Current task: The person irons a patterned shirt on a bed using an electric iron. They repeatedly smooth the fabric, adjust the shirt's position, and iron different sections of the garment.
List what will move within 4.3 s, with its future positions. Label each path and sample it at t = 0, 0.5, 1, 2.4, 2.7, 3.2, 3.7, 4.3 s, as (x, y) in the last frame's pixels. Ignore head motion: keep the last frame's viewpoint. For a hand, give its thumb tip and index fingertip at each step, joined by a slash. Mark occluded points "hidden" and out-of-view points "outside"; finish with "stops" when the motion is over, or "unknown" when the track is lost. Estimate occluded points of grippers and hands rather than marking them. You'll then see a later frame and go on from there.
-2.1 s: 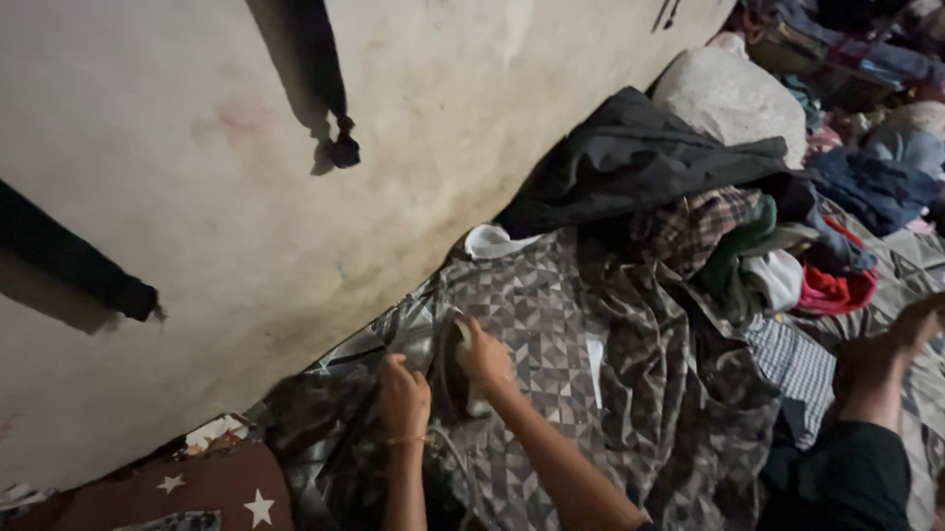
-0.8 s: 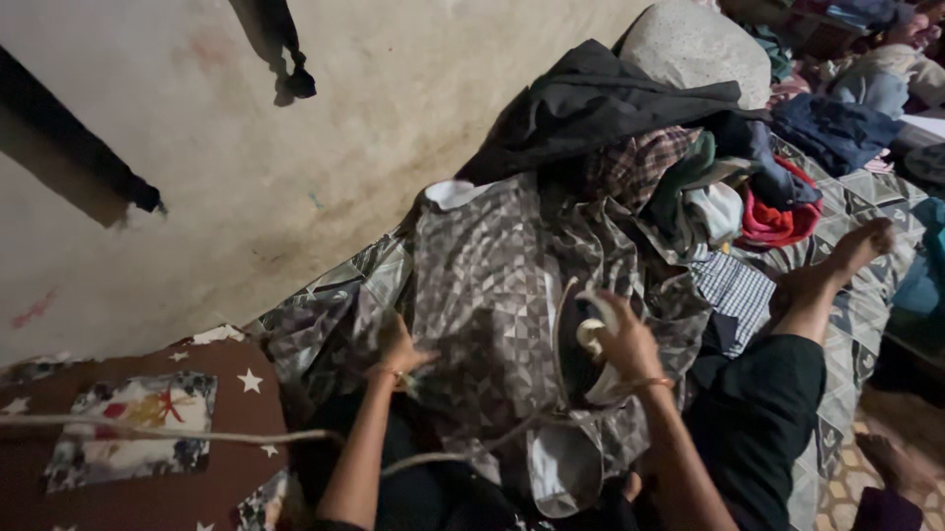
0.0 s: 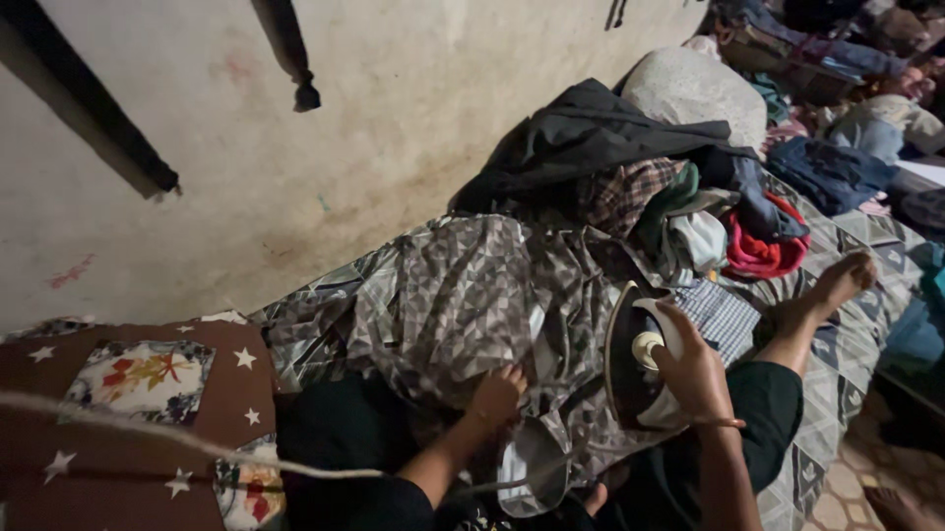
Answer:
black and white electric iron: (644, 357) (563, 349) (528, 359) (506, 368) (507, 362) (505, 369) (516, 371) (515, 268)
gray geometric patterned shirt: (495, 332) (493, 354) (499, 343) (506, 327) (518, 317) (516, 305) (488, 310) (479, 308)
left hand: (522, 398)/(526, 377) (524, 448)/(526, 431) (423, 343)/(415, 343) (470, 278)/(466, 265) (517, 262)/(506, 236) (483, 264)/(474, 247) (416, 315)/(412, 305) (415, 316)/(411, 287)
right hand: (654, 342)/(662, 298) (569, 339)/(565, 302) (527, 352)/(524, 315) (505, 366)/(500, 332) (509, 374)/(506, 336) (506, 379)/(508, 342) (519, 372)/(524, 337) (520, 254)/(527, 232)

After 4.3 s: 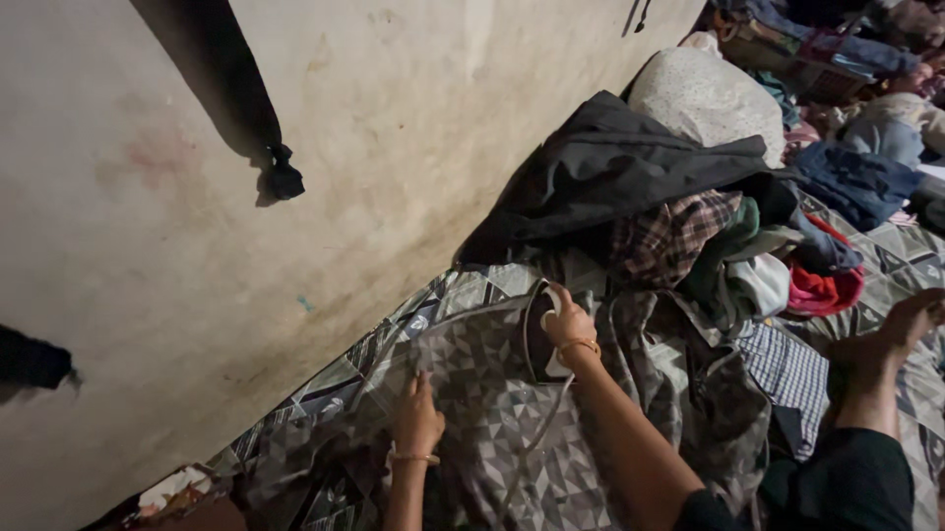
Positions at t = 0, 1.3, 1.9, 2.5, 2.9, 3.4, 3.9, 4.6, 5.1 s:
black and white electric iron: (548, 333) (506, 480) (477, 392) (442, 396) (452, 469) (415, 374) (486, 451) (589, 476) (598, 496)
gray geometric patterned shirt: (539, 413) (539, 413) (539, 413) (539, 413) (539, 413) (539, 413) (539, 413) (552, 444) (554, 452)
left hand: (435, 409)/(425, 371) (416, 383)/(374, 350) (419, 392)/(386, 364) (413, 388)/(383, 366) (405, 384)/(381, 364) (385, 382)/(369, 362) (410, 386)/(403, 373) (428, 401)/(413, 399) (414, 386)/(405, 389)
right hand: (552, 317)/(556, 288) (507, 486)/(502, 437) (478, 378)/(469, 343) (441, 383)/(441, 348) (449, 460)/(437, 425) (411, 356)/(407, 327) (487, 446)/(482, 408) (588, 468)/(587, 426) (599, 487)/(594, 440)

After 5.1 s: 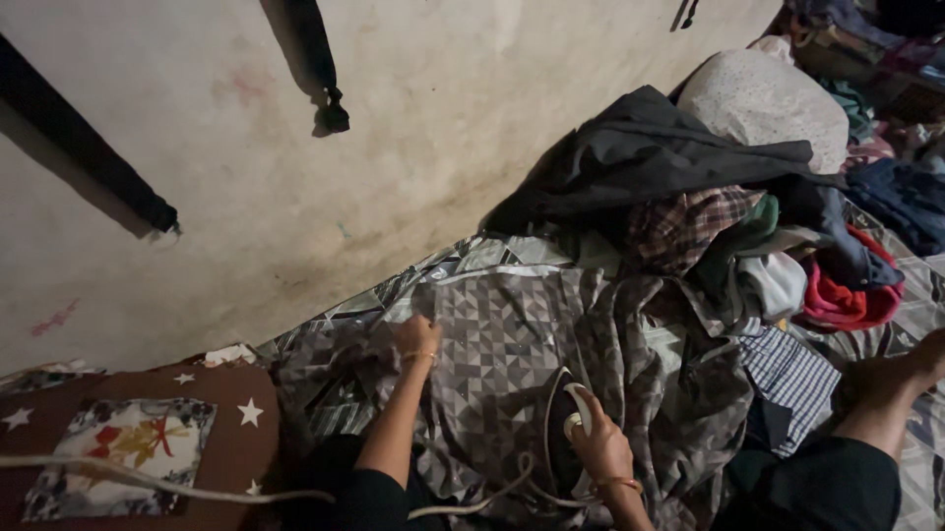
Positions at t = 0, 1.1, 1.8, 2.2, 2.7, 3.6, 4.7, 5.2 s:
black and white electric iron: (573, 431) (580, 429) (623, 449) (604, 453) (504, 413) (475, 336) (515, 399) (496, 376)
left hand: (436, 322)/(428, 325) (440, 343)/(426, 325) (449, 401)/(441, 399) (459, 383)/(460, 382) (430, 367)/(425, 371) (440, 341)/(437, 325) (443, 299)/(447, 282) (478, 269)/(482, 262)
right hand: (576, 423)/(579, 384) (584, 423)/(586, 380) (631, 446)/(630, 395) (606, 447)/(604, 396) (492, 403)/(474, 375) (482, 323)/(482, 293) (516, 392)/(514, 359) (494, 371)/(493, 337)

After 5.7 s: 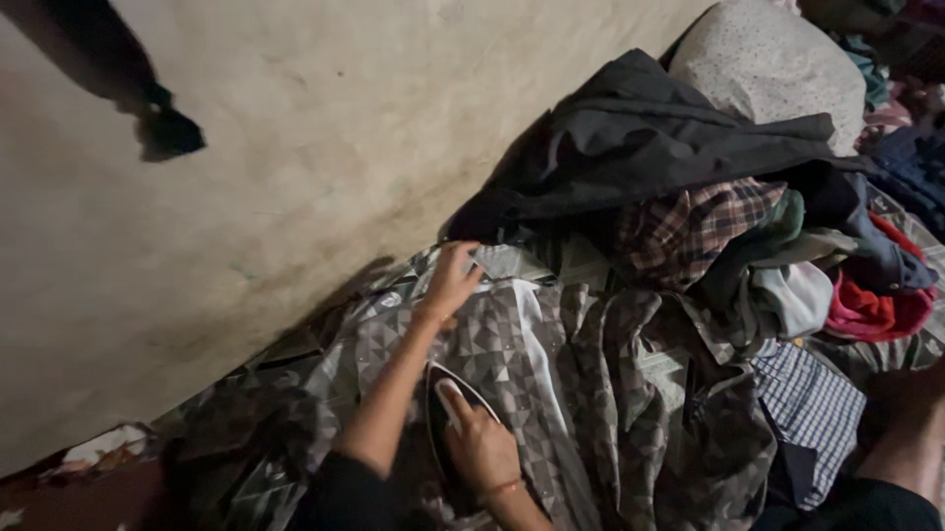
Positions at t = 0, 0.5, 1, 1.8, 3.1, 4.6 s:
black and white electric iron: (459, 425) (468, 343) (570, 505) (521, 316) (226, 392) (240, 378)
gray geometric patterned shirt: (532, 406) (520, 425) (520, 425) (520, 425) (520, 425) (530, 442)
left hand: (478, 270)/(473, 247) (397, 399)/(380, 357) (419, 406)/(390, 361) (421, 404)/(390, 360) (274, 406)/(262, 394) (268, 386)/(250, 366)
right hand: (451, 429)/(449, 385) (471, 320)/(467, 293) (573, 498)/(578, 451) (524, 298)/(530, 263) (518, 499)/(530, 462) (521, 495)/(517, 474)

